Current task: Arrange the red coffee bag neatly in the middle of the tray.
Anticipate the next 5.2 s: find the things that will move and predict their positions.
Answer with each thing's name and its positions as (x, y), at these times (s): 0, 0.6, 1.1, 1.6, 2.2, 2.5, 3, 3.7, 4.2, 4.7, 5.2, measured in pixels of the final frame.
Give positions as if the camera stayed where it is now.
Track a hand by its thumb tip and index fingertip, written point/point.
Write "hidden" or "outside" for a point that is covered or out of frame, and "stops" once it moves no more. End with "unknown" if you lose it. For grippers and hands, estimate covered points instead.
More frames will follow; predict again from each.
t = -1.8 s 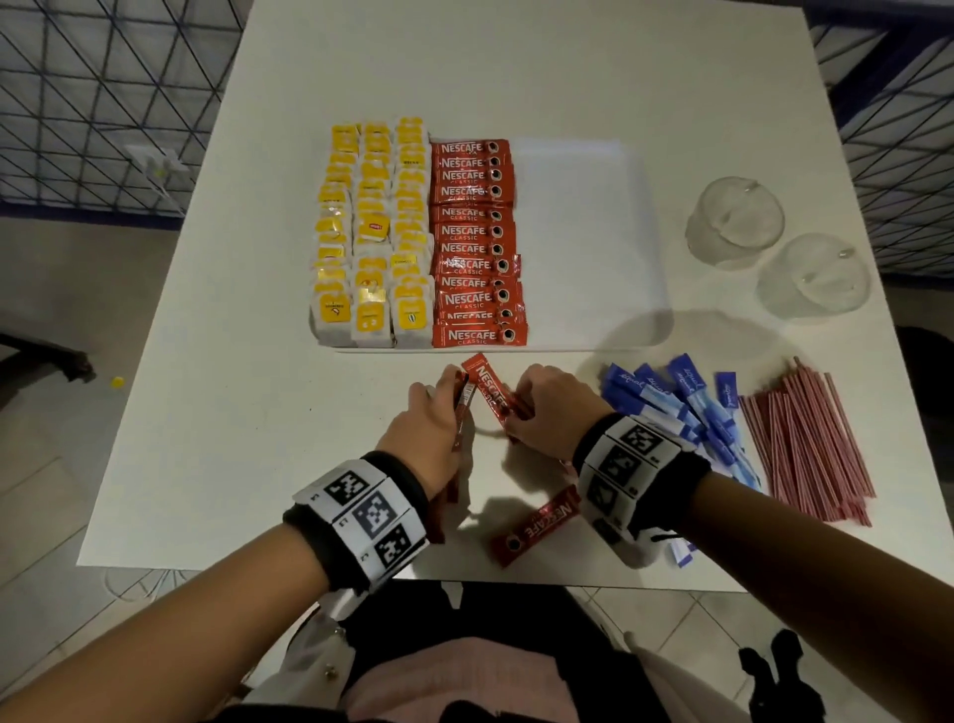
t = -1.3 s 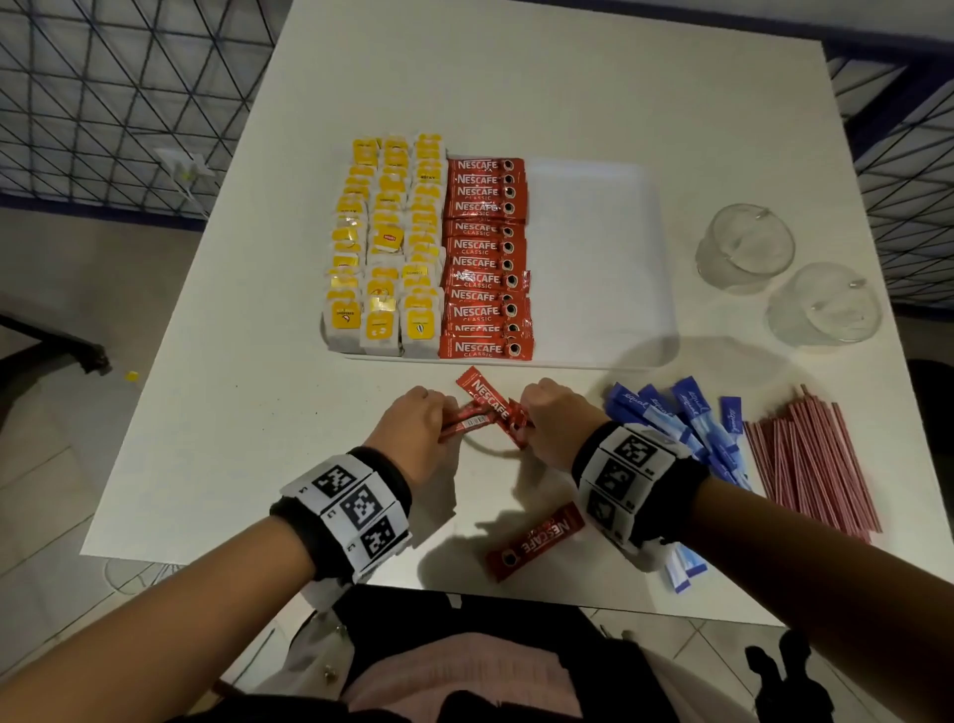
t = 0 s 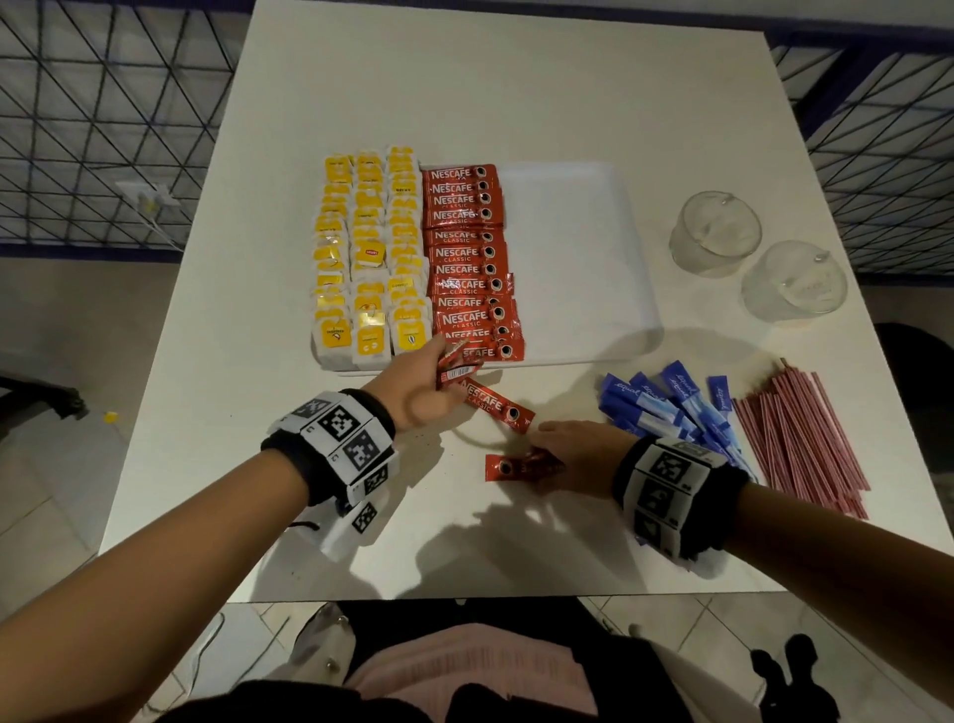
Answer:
bunch of red Nescafe sachets: (459, 365) (482, 379) (424, 321) (427, 249) (416, 219) (404, 208) (375, 191) (404, 202) (387, 194) (363, 171) (360, 174)
red Nescafe sachet: (520, 467) (525, 434) hidden hidden (454, 208) (458, 190) (461, 188) (496, 177) (461, 203) (462, 233) (464, 221)
left hand: (482, 386)/(472, 362) (492, 403)/(495, 386) (460, 365)/(460, 354) (464, 259)/(447, 260) (448, 211)/(442, 229) (432, 194)/(438, 228) (402, 192)/(403, 201) (435, 208)/(435, 214) (417, 204)/(412, 206) (398, 183)/(393, 187) (394, 190)/(389, 196)
right hand: (521, 488)/(524, 461) (524, 444)/(530, 425) (431, 346)/(448, 321) (449, 169)/(425, 218) (457, 154)/(453, 183) (480, 141)/(472, 156) (480, 192)/(480, 166) (454, 203)/(457, 216) (491, 191)/(491, 200) (489, 222)/(492, 228) (489, 217)/(506, 216)

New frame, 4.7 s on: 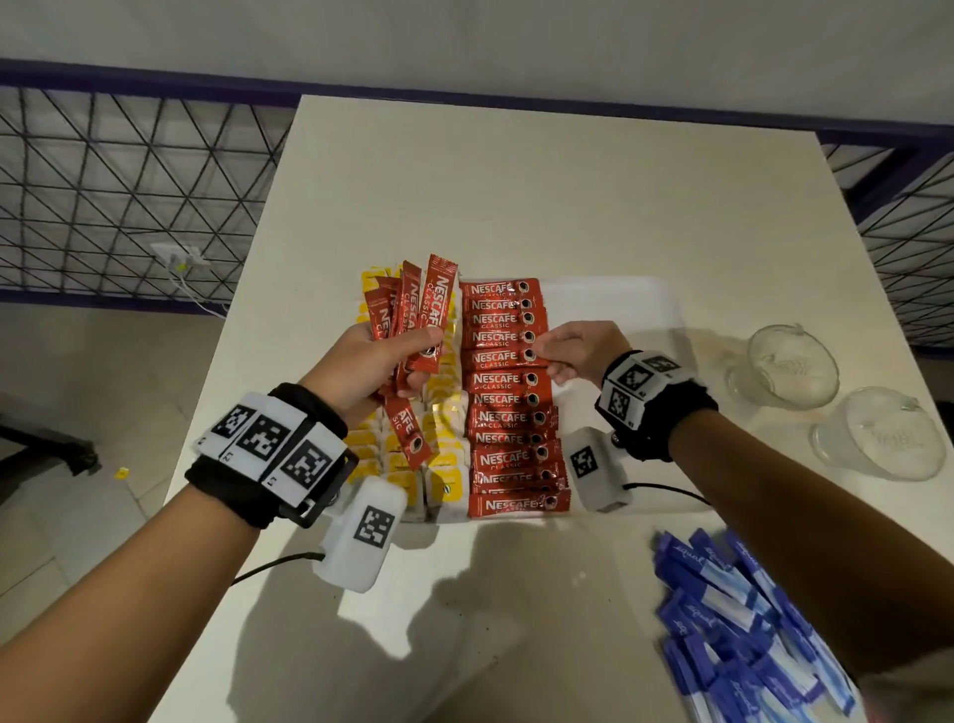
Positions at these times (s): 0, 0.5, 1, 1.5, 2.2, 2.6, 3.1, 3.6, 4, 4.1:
bunch of red Nescafe sachets: (405, 321) (402, 326) (433, 371) (419, 383) (434, 376) (405, 357) (405, 351) (407, 341) (385, 324) (364, 316)
red Nescafe sachet: (435, 310) (432, 316) (469, 369) (501, 381) (472, 360) (516, 351) (505, 358) stops
red Nescafe sachet: hidden hidden hidden hidden hidden (419, 465) (419, 462) (437, 444) (444, 431) (444, 433)
left hand: (442, 331)/(436, 339) (438, 340)/(432, 349) (472, 391)/(456, 403) (473, 402)/(462, 408) (489, 370)/(466, 389) (450, 352)/(442, 372) (450, 348)/(431, 377) (448, 332)/(436, 358) (433, 313)/(425, 342) (410, 307)/(401, 339)
right hand: (532, 348)/(534, 351) (532, 342)/(550, 339) (503, 304)/(498, 300) (530, 358)/(527, 328) (494, 397)/(488, 395) (550, 364)/(549, 351) (533, 377)/(542, 364) (484, 373)/(494, 383) (467, 467)/(461, 448) (481, 468)/(481, 457)

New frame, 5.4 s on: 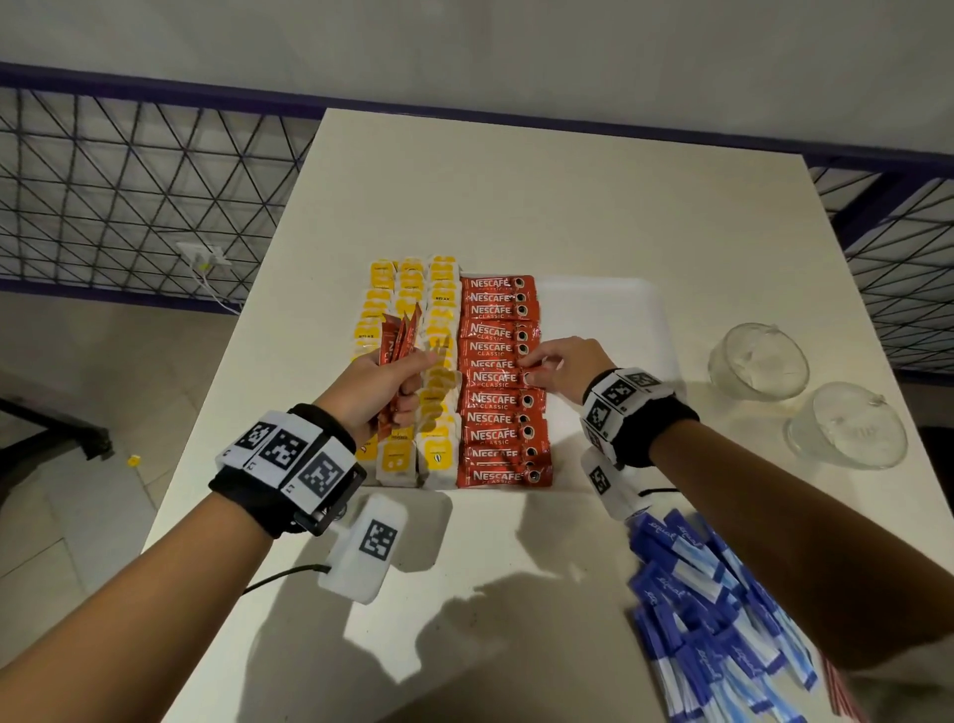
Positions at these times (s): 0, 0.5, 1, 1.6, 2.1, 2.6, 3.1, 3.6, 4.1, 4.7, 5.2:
bunch of red Nescafe sachets: (396, 350) (408, 358) (450, 390) (456, 354) (407, 363) (408, 361) (423, 397) (448, 412) (412, 399) (379, 419) (383, 420)
red Nescafe sachet: hidden hidden (479, 383) (506, 396) (509, 363) (500, 378) stops
red Nescafe sachet: hidden hidden hidden hidden hidden hidden hidden (481, 411) (507, 390) (501, 403) (500, 400)
left hand: (439, 356)/(416, 366) (446, 359)/(441, 369) (493, 385)/(503, 388) (497, 380)/(476, 382) (442, 354)/(431, 372) (441, 359)/(429, 372) (449, 376)/(453, 385) (496, 381)/(501, 413) (450, 395)/(449, 408) (418, 419)/(417, 424) (419, 419)/(419, 424)
right hand: (526, 378)/(520, 361) (527, 355)/(524, 351) (489, 361)/(494, 353) (491, 369)/(503, 358) (537, 372)/(537, 367) (533, 385)/(527, 383) (535, 381)/(532, 379) (504, 381)/(510, 368) (549, 391)/(545, 383) (532, 404)/(533, 400) (543, 404)/(536, 398)

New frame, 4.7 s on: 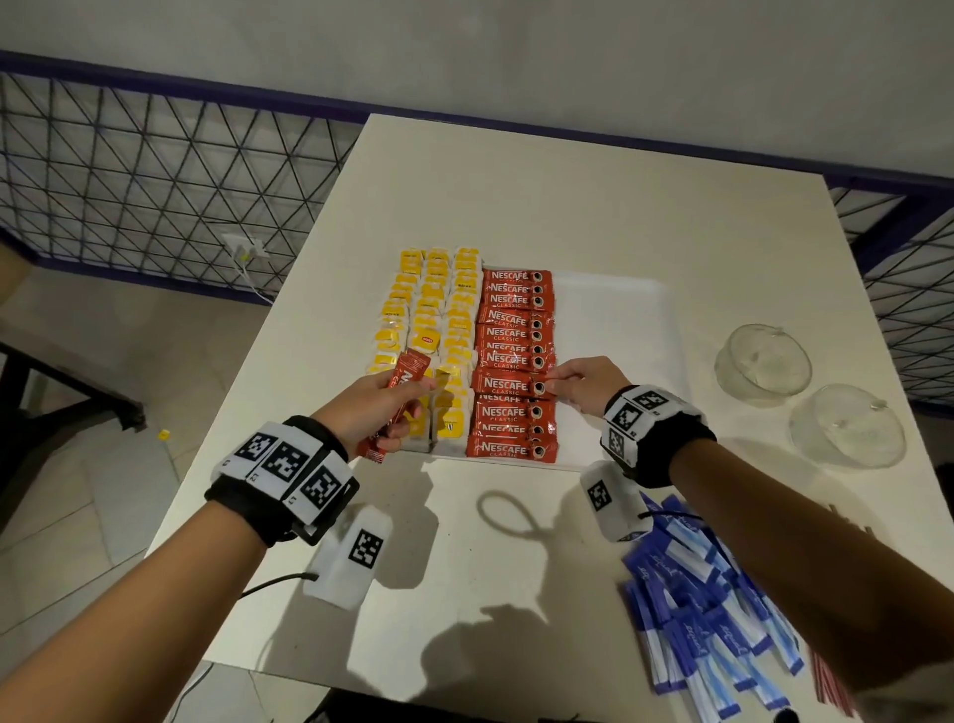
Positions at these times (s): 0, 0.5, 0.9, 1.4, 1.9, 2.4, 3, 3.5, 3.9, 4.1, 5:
bunch of red Nescafe sachets: (400, 382) (403, 383) (435, 405) (472, 394) (470, 367) hidden hidden hidden hidden hidden hidden
red Nescafe sachet: hidden hidden hidden (490, 403) (505, 390) stops
red Nescafe sachet: hidden hidden hidden hidden hidden (436, 390) (451, 399) (493, 388) (514, 409) (512, 421) (516, 424)
left hand: (435, 385)/(434, 389) (436, 384)/(435, 390) (453, 397)/(465, 400) (499, 388)/(501, 401) (499, 381)/(496, 362) (454, 358)/(462, 365) (466, 374)/(472, 382) (493, 381)/(486, 371) (476, 395)/(477, 384) (461, 406)/(465, 391) (506, 430)/(514, 426)
right hand: (542, 386)/(543, 384) (552, 387)/(546, 381) (537, 374)/(537, 369) (509, 374)/(514, 361) (494, 387)/(498, 364) (549, 393)/(542, 387) (544, 409)/(541, 399) (518, 406)/(517, 392) (553, 409)/(535, 403) (556, 422)/(539, 418) (610, 410)/(599, 404)

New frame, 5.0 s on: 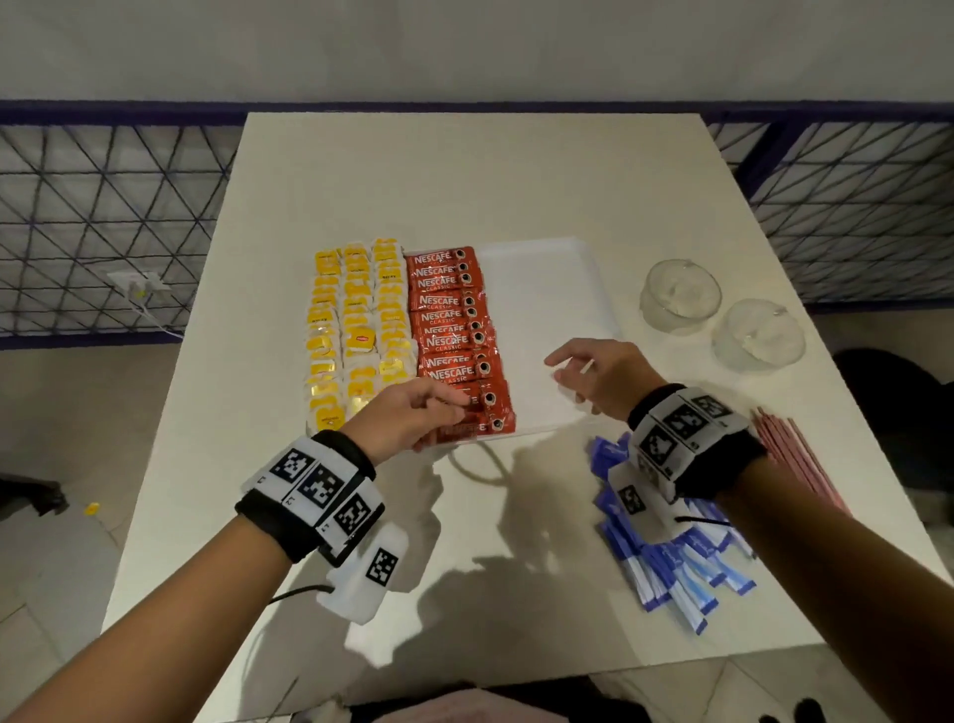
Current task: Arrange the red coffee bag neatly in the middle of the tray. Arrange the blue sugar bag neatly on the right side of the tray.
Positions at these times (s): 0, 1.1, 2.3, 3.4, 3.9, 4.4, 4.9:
bunch of blue sugar sachets: hidden (623, 448) (568, 400) (513, 388) (449, 359) (391, 284) (397, 302)
blue sugar sachet: hidden hidden hidden hidden (502, 343) (467, 289) (477, 290)
left hand: (461, 409)/(468, 404) (579, 488)/(576, 480) (604, 452)/(600, 453) (534, 351)/(552, 366) (465, 325)/(486, 335) (421, 268)/(428, 277) (428, 279)/(433, 286)
right hand: (554, 367)/(544, 364) (625, 480)/(639, 455) (549, 379)/(543, 370) (495, 402)/(482, 357) (513, 370)/(495, 343) (477, 296)/(464, 289) (499, 290)/(487, 269)

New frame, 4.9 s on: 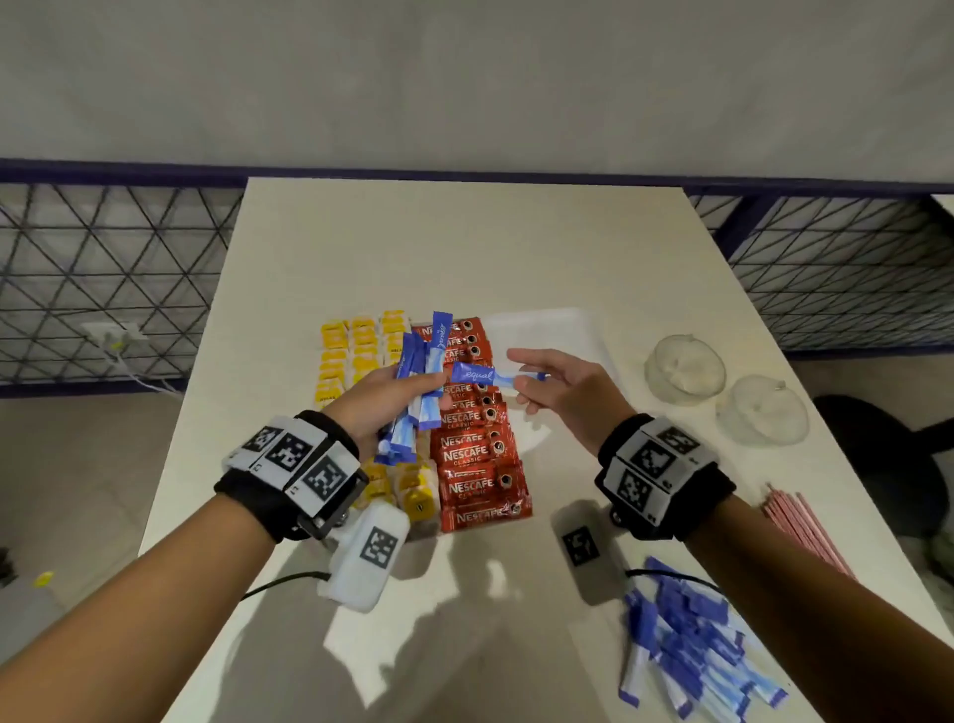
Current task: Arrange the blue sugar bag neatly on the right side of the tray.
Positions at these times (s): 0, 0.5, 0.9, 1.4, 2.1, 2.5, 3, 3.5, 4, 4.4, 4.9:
bunch of blue sugar sachets: (416, 391) (413, 395) (400, 357) (411, 359) (460, 386) (456, 359) (427, 374) (413, 373) (413, 382) (414, 382) (475, 402)
blue sugar sachet: (496, 377) (528, 348) (511, 327) stops
blue sugar sachet: hidden hidden (419, 328) (431, 332) (502, 353) (522, 370) (537, 340) (515, 332) (515, 337) (512, 335) (516, 329)
left hand: (448, 367)/(452, 373) (443, 376)/(443, 380) (430, 339)/(432, 341) (442, 343)/(443, 342) (500, 366)/(495, 359) (494, 348)/(483, 339) (457, 343)/(454, 343) (440, 346)/(441, 342) (439, 354)/(439, 352) (439, 357)/(440, 354) (502, 378)/(512, 382)
right hand: (520, 377)/(505, 354) (544, 344)/(548, 339) (528, 330)/(536, 328) (520, 320)/(532, 332) (501, 345)/(511, 346) (512, 365)/(513, 361) (559, 343)/(553, 340) (535, 335)/(548, 339) (541, 336)/(546, 341) (534, 336)/(545, 343) (518, 333)/(523, 348)

